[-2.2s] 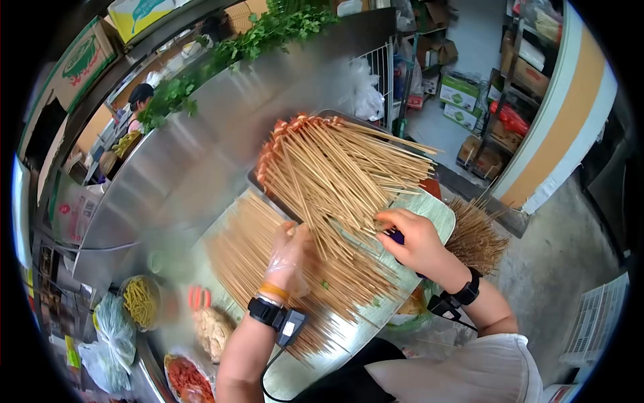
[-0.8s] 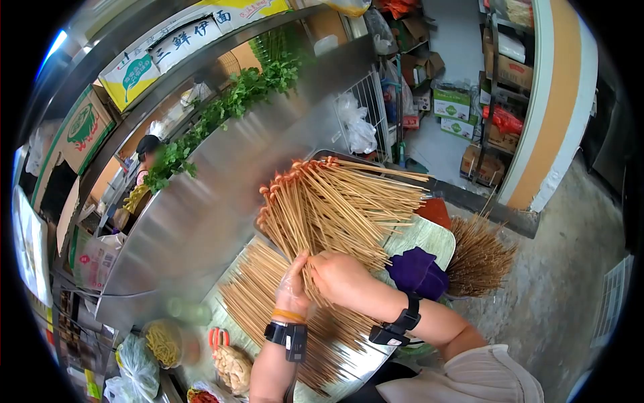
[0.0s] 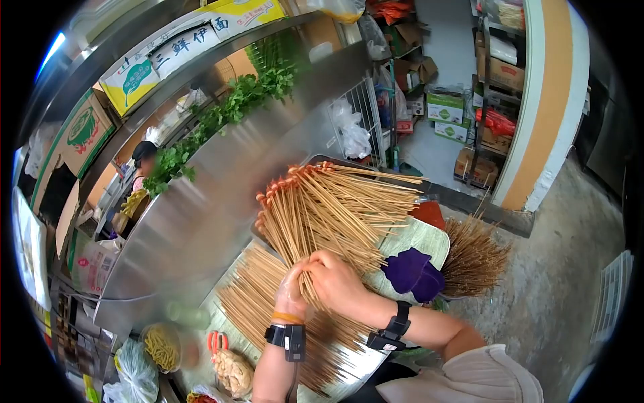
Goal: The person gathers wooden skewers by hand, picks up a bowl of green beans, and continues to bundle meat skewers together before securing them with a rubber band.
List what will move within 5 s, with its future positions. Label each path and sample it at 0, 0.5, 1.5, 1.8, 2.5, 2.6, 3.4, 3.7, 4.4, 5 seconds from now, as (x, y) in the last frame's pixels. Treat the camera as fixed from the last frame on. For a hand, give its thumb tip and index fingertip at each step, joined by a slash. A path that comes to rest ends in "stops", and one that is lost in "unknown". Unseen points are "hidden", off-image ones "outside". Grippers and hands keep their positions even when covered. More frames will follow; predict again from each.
bundle of meat skewers: (291, 240) (284, 242) (276, 247) (273, 240) (300, 216) (302, 216) (315, 211) (327, 213) (205, 287) outside
left hand: (303, 262)/(310, 258) (298, 264)/(304, 259) (306, 295)/(310, 301) (308, 293)/(309, 300) (336, 262)/(323, 251) (340, 260)/(326, 246) (317, 265)/(292, 245) (340, 301)/(324, 277) (199, 401)/(173, 366) outside
right hand: (316, 273)/(312, 268) (329, 266)/(326, 259) (308, 238)/(303, 211) (310, 237)/(307, 222) (308, 200)/(296, 215) (297, 211)/(292, 215) (301, 229)/(303, 215) (314, 237)/(317, 221) (205, 355)/(197, 324) outside

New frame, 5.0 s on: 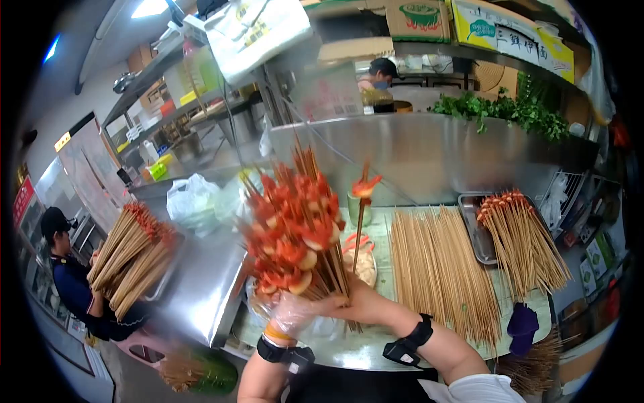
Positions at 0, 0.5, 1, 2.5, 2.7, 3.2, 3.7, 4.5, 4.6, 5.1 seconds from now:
bundle of meat skewers: (307, 252) (326, 267) (329, 278) (336, 276) (331, 277) (322, 263) (319, 267) (245, 245) (246, 254) (341, 263)
left hand: (344, 301)/(335, 257) (355, 313)/(348, 286) (333, 310)/(333, 273) (347, 309)/(346, 284) (341, 311)/(343, 285) (353, 307)/(351, 279) (349, 304)/(346, 278) (277, 266)/(277, 251) (274, 273)/(276, 260) (325, 306)/(330, 285)
right hand: (323, 313)/(323, 271) (335, 320)/(328, 295) (324, 323)/(319, 303) (324, 323)/(317, 303) (354, 315)/(344, 302) (243, 227)/(252, 202) (203, 257)/(226, 227) (315, 320)/(322, 276) (317, 323)/(323, 290) (333, 318)/(331, 308)

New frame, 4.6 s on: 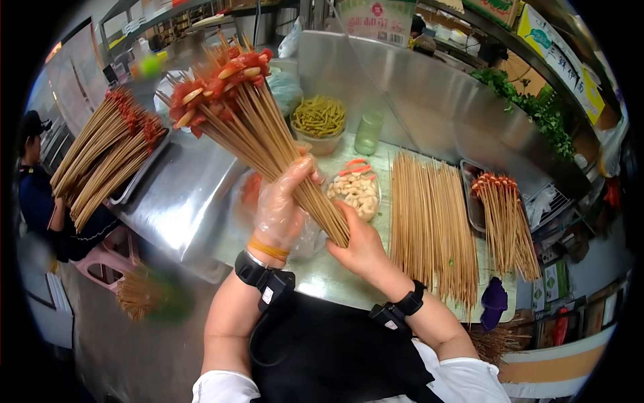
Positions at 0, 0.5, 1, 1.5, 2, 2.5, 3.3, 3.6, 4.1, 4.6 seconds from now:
bundle of meat skewers: (264, 139) (363, 177) (349, 155) (358, 158) (388, 166) (385, 169) (354, 158) (367, 160) (374, 174) (290, 166)
left hand: (305, 164)/(306, 151) (356, 217)/(363, 194) (348, 208)/(346, 194) (350, 212)/(350, 193) (362, 216)/(362, 199) (361, 216)/(359, 200) (350, 211)/(348, 194) (349, 212)/(347, 195) (349, 222)/(347, 201) (329, 217)/(328, 208)
right hand: (323, 242)/(338, 203) (328, 242)/(329, 230) (318, 236)/(323, 215) unknown

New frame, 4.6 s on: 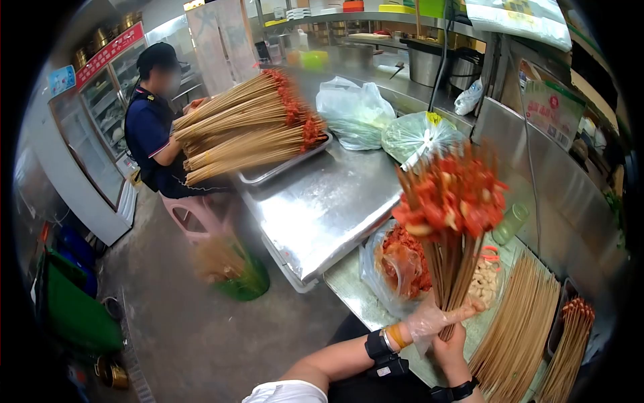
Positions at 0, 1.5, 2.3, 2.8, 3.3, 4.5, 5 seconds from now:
bundle of meat skewers: (451, 242) (408, 196) (379, 188) (381, 183) (349, 185) (400, 173) (403, 173)
clear bowl of green beans: (476, 191) (476, 191) (478, 190) (492, 184) (417, 164) (375, 173) (375, 173)
left hand: (471, 311)/(471, 299) (456, 258)/(449, 272) (412, 246)/(418, 229) (416, 237)/(423, 218) (383, 234)/(394, 219) (427, 224)/(435, 206) (429, 224)/(437, 203)
right hand: (430, 331)/(439, 313) (517, 278)/(513, 275) (498, 204)/(503, 194) (518, 197)/(519, 189) (456, 164)/(449, 158) (477, 217)/(476, 215) (484, 192)/(484, 195)

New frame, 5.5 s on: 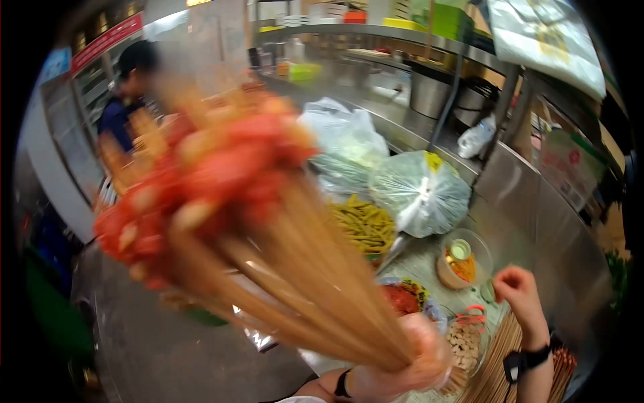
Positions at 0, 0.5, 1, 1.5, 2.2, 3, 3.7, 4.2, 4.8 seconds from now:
bundle of meat skewers: (292, 262) (500, 320) (486, 362) (466, 357) outside outside (490, 358) (461, 350) (440, 370)
rubber band: (488, 302) (489, 392) outside outside outside outside outside outside outside
left hand: (450, 364)/(443, 361) (483, 397)/(490, 385) outside outside outside outside outside outside (476, 386)/(465, 396)
right hand: (497, 283)/(498, 286) (495, 399)/(506, 395) outside outside outside outside outside outside outside

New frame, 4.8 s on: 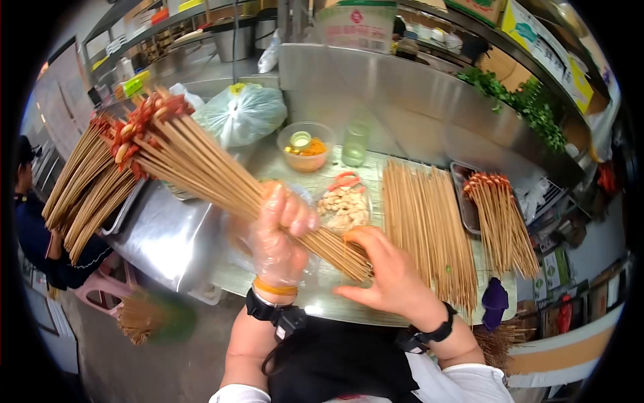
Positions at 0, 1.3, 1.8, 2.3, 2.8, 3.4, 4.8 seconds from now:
bundle of meat skewers: (229, 186) (194, 189) (249, 198) (355, 169) (236, 224) (274, 221) (240, 234)
rubber band: (348, 240) (343, 263) (353, 306) (350, 287) (347, 266) (362, 300) (345, 306)
left hand: (276, 187)/(279, 202) (279, 208)/(280, 234) (311, 229)/(305, 251) (349, 247)/(340, 223) (263, 227)/(263, 237) (336, 267)/(321, 277) (312, 276)/(308, 266)
right hand: (344, 284)/(351, 234) (343, 283)/(338, 244) (346, 229)/(347, 209) (331, 297)/(326, 268) (329, 283)/(322, 278) (484, 247)/(517, 227) (489, 248)/(503, 240)

